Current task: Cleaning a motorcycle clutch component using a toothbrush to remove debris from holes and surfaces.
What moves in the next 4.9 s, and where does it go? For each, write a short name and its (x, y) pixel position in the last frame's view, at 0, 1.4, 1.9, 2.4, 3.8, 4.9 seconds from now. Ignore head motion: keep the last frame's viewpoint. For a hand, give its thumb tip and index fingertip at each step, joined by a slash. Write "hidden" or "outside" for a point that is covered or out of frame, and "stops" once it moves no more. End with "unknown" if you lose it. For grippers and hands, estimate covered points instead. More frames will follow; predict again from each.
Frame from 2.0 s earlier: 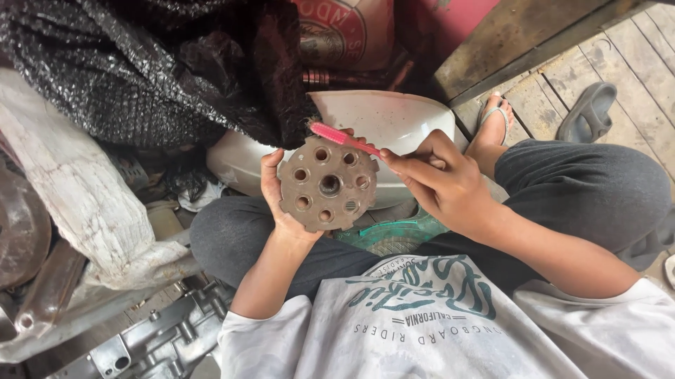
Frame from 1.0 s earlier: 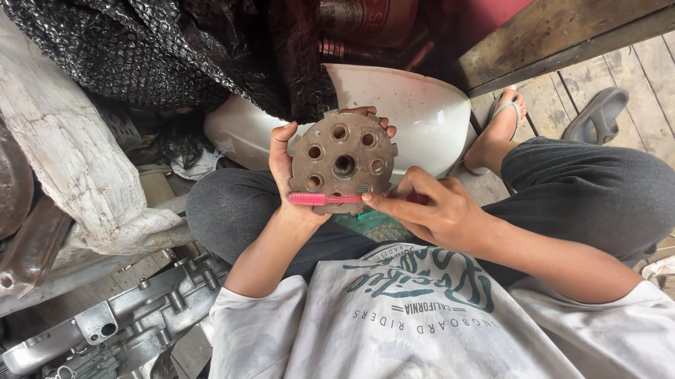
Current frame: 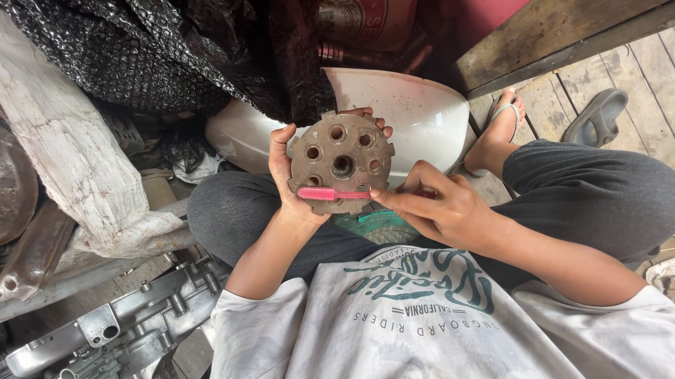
pink toothbrush: (359, 195) (356, 208) (356, 207) (355, 207) stops
right hand: (395, 195)/(376, 194) (395, 206)/(372, 204) (397, 206)/(372, 203) (398, 206)/(371, 203) (393, 211)/(373, 206) (395, 211)/(377, 208)

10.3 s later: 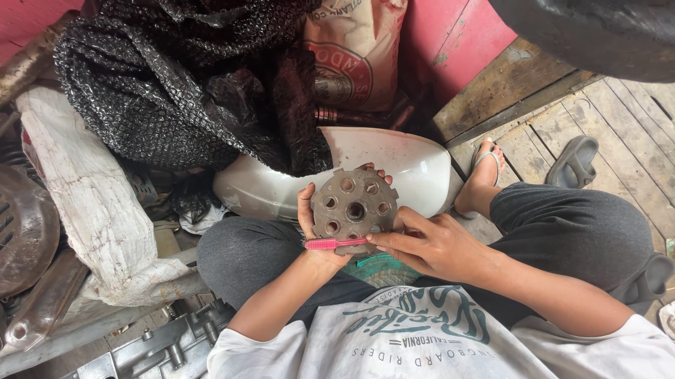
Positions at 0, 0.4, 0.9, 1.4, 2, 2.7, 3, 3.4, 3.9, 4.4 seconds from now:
pink toothbrush: (358, 242) (359, 241) (361, 239) (387, 196) (385, 209) (375, 230) (376, 224) (387, 202) (393, 188) (395, 179)
right hand: (387, 241)/(370, 238) (388, 241)/(371, 237) (390, 239)/(374, 235) (411, 206)/(397, 200) (408, 216)/(398, 214) (402, 232)/(394, 231) (402, 227)/(395, 226) (414, 211)/(403, 206) (422, 201)/(409, 195) (422, 197)/(405, 190)

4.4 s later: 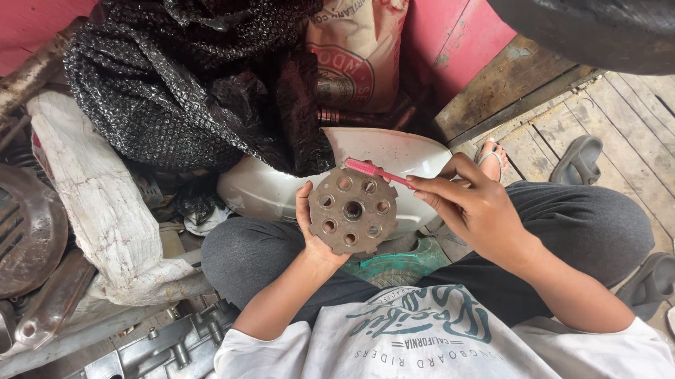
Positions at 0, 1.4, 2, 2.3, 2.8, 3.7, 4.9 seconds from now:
round metal clutch housing: (352, 210) (354, 211) (355, 211) (359, 210) (359, 209) (358, 212) (348, 224)
pink toothbrush: (395, 179) (386, 210) (396, 190) (386, 214) (394, 192) (388, 204) (373, 255)
left hand: (308, 181)/(365, 163) (308, 185)/(366, 165) (309, 184)/(367, 163) (311, 182)/(370, 164) (313, 179)/(371, 161) (312, 184)/(368, 166) (301, 215)/(342, 188)
right hand: (423, 197)/(405, 190) (414, 220)/(403, 220) (423, 204)/(410, 198) (412, 222)/(401, 219) (418, 209)/(402, 198) (409, 220)/(409, 212) (394, 252)/(388, 244)

